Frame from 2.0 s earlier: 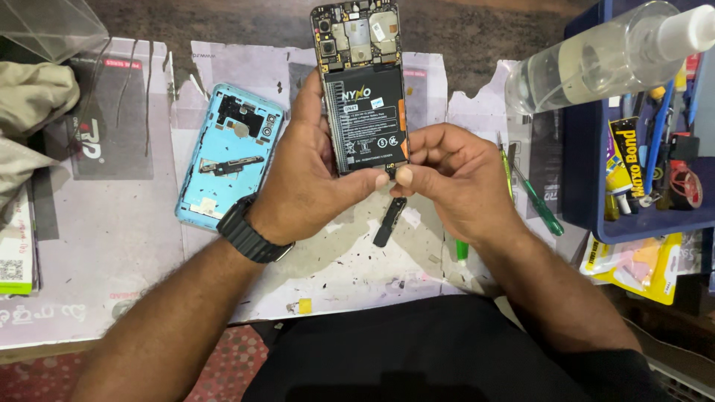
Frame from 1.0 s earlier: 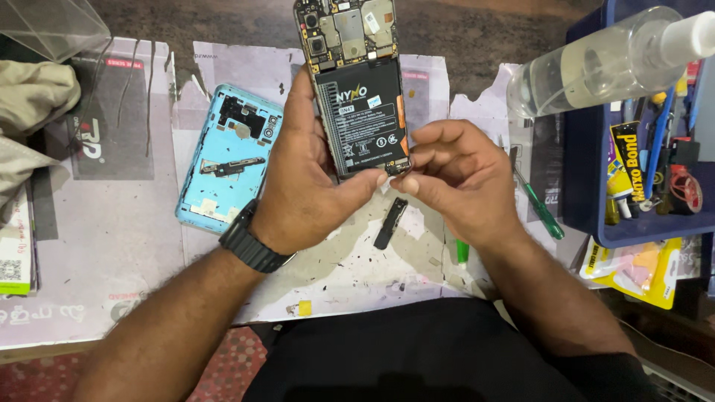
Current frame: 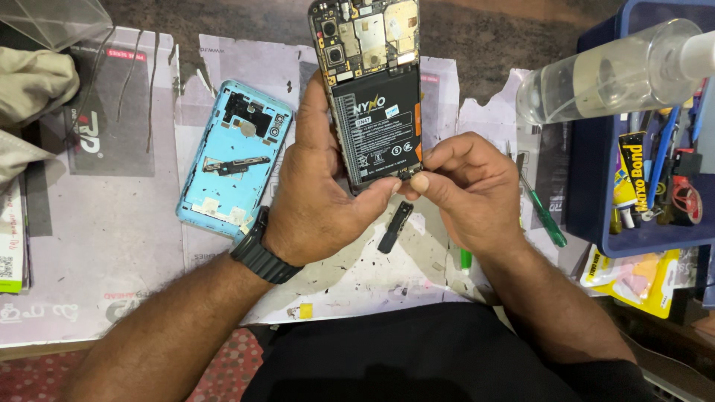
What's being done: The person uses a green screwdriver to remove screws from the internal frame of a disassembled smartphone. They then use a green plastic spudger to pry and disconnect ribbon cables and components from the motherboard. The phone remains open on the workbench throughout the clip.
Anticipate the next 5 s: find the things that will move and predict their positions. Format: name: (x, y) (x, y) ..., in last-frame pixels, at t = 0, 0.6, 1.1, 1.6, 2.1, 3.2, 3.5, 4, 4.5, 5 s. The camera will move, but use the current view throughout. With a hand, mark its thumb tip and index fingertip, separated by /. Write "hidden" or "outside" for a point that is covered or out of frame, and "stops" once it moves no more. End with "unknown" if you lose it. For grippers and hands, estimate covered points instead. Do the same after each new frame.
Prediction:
left hand: (395, 179)/(333, 59) (394, 180)/(332, 61) (395, 180)/(335, 63) (395, 181)/(336, 66) (396, 185)/(332, 75) (399, 179)/(326, 74) (395, 179)/(323, 68) (395, 179)/(321, 71) stops

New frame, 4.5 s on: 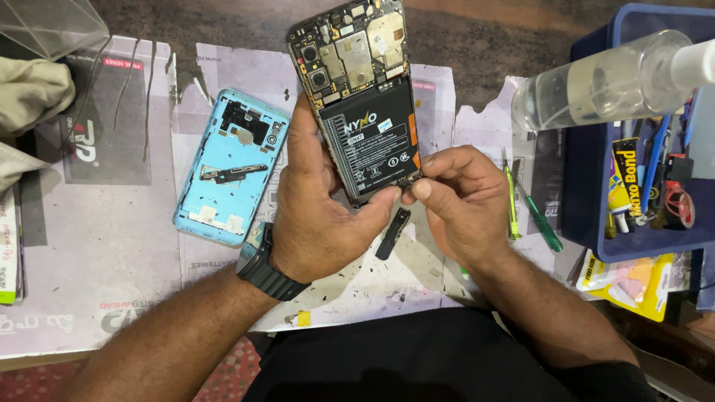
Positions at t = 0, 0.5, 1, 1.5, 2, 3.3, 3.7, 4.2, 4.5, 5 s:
left hand: (390, 188)/(317, 85) (390, 188)/(316, 87) (388, 188)/(315, 87) (394, 188)/(319, 86) (399, 188)/(326, 78) (399, 194)/(322, 86) (398, 198)/(370, 114) (398, 200)/(391, 148) (399, 202)/(393, 154) (400, 200)/(395, 160)
right hand: (424, 187)/(429, 169) (424, 187)/(428, 172) (421, 187)/(426, 170) (421, 187)/(429, 172) (416, 192)/(424, 177) (416, 198)/(421, 182) (421, 198)/(428, 183) (415, 201)/(418, 186) stops

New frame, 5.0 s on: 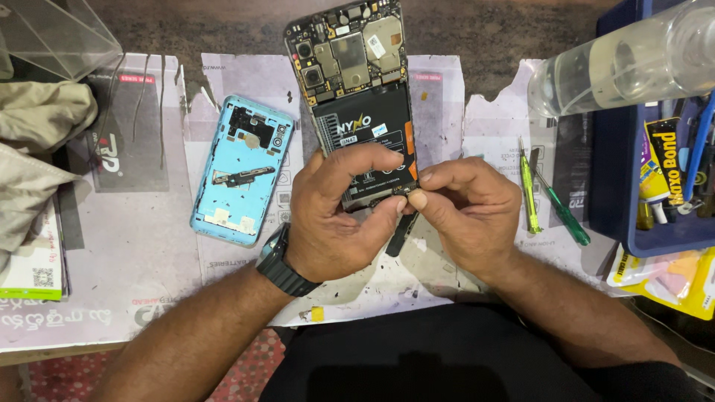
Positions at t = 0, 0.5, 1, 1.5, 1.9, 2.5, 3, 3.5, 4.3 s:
opened smartphone with exposed battery: (354, 115) (356, 119) (358, 125) (356, 124) (350, 107) (334, 99) (360, 123) (368, 105) (381, 127)
black speaker module strip: (401, 232) (401, 232) (401, 232) (401, 232) (401, 232) (401, 232) (402, 245) (426, 224) (401, 206)
left hand: (399, 198)/(389, 157) (403, 200)/(394, 163) (402, 198)/(399, 167) (401, 198)/(394, 164) (397, 194)/(384, 149) (352, 162)/(344, 99) (366, 171)/(336, 91) (375, 179)/(382, 116) (368, 181)/(395, 141)
right hand: (421, 197)/(426, 180) (421, 193)/(429, 176) (422, 189)/(432, 170) (420, 190)/(431, 172) (429, 197)/(430, 177) (457, 241)/(455, 230) (413, 240)/(409, 230) (450, 229)/(457, 229) (421, 229)/(426, 205)

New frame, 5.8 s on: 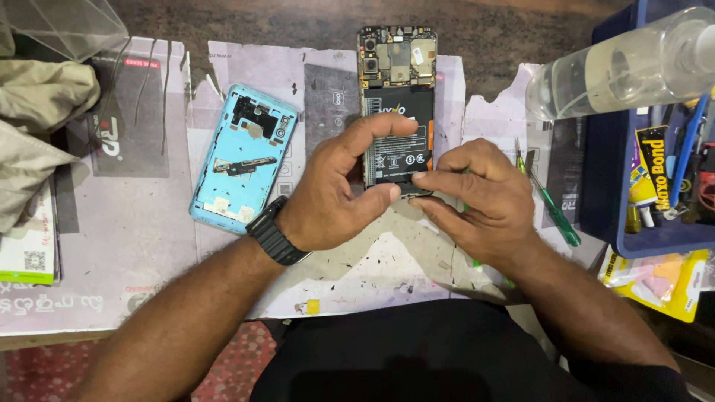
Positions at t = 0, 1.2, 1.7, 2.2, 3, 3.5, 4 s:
opened smartphone with exposed battery: (398, 112) (396, 91) (405, 148) (400, 149) (388, 160) stops
black speaker module strip: (402, 189) (381, 159) (371, 211) (366, 206) (365, 214) (357, 205) (357, 205)
left hand: (392, 191)/(409, 126) (397, 178)/(417, 94) (383, 222)/(407, 170) (377, 222)/(416, 133) (373, 227)/(400, 160) (370, 178)/(370, 135) (353, 156)/(349, 131)
right hand: (413, 206)/(418, 175) (409, 170)/(410, 127) (488, 127)/(486, 76) (455, 130)/(451, 122) (511, 208)/(522, 180) (514, 211)/(518, 194) (521, 223)/(528, 210)

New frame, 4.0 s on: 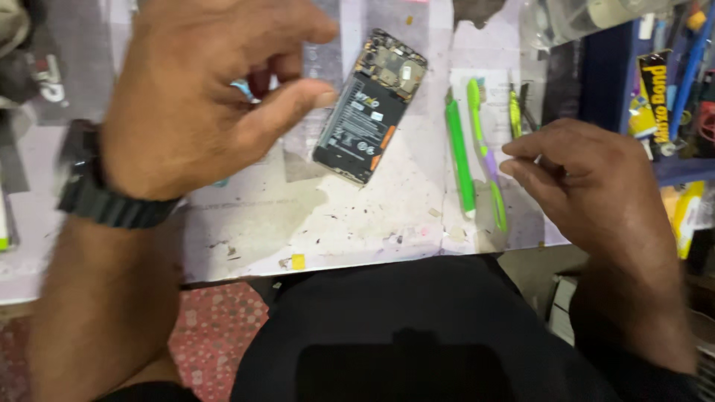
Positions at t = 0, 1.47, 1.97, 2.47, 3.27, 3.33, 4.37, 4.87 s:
lime green precision screwdriver: (516, 119) (373, 134) (139, 89) (146, 96) (392, 3) (391, 6) (387, 51) (419, 64)
left hand: (324, 79)/(316, 44) outside outside outside (284, 88)/(276, 62) (287, 89)/(279, 68) (316, 85)/(289, 84) (316, 92)/(288, 89)
right hand: (506, 167)/(513, 153) (356, 153)/(348, 136) (159, 102)/(105, 32) (169, 105)/(105, 43) (400, 8)/outside (397, 10)/outside (396, 58)/outside (420, 65)/(471, 15)

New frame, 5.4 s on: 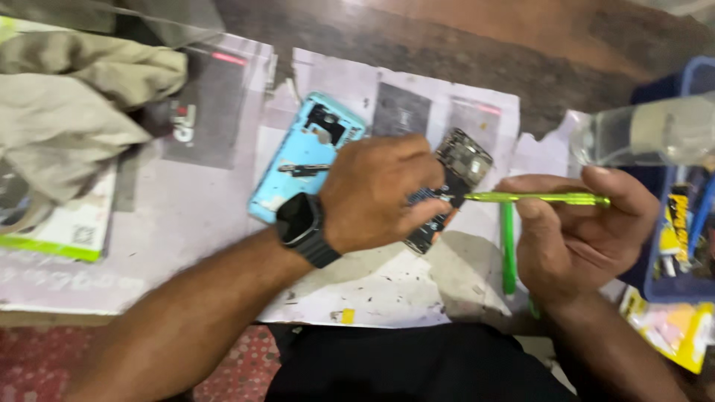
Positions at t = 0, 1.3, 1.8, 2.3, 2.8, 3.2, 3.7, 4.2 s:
lime green precision screwdriver: (532, 198) (462, 266) (458, 263) (440, 260) (426, 256) stops
left hand: (443, 206)/(427, 189) (405, 220)/(412, 195) (405, 221)/(411, 200) (406, 223)/(415, 206) stops
right hand: (535, 198)/(592, 178) (454, 269)/(489, 252) (448, 264)/(481, 248) (433, 267)/(454, 250) (431, 262)/(439, 248) (429, 270)/(430, 253) (428, 270)/(429, 246) (432, 264)/(433, 243)

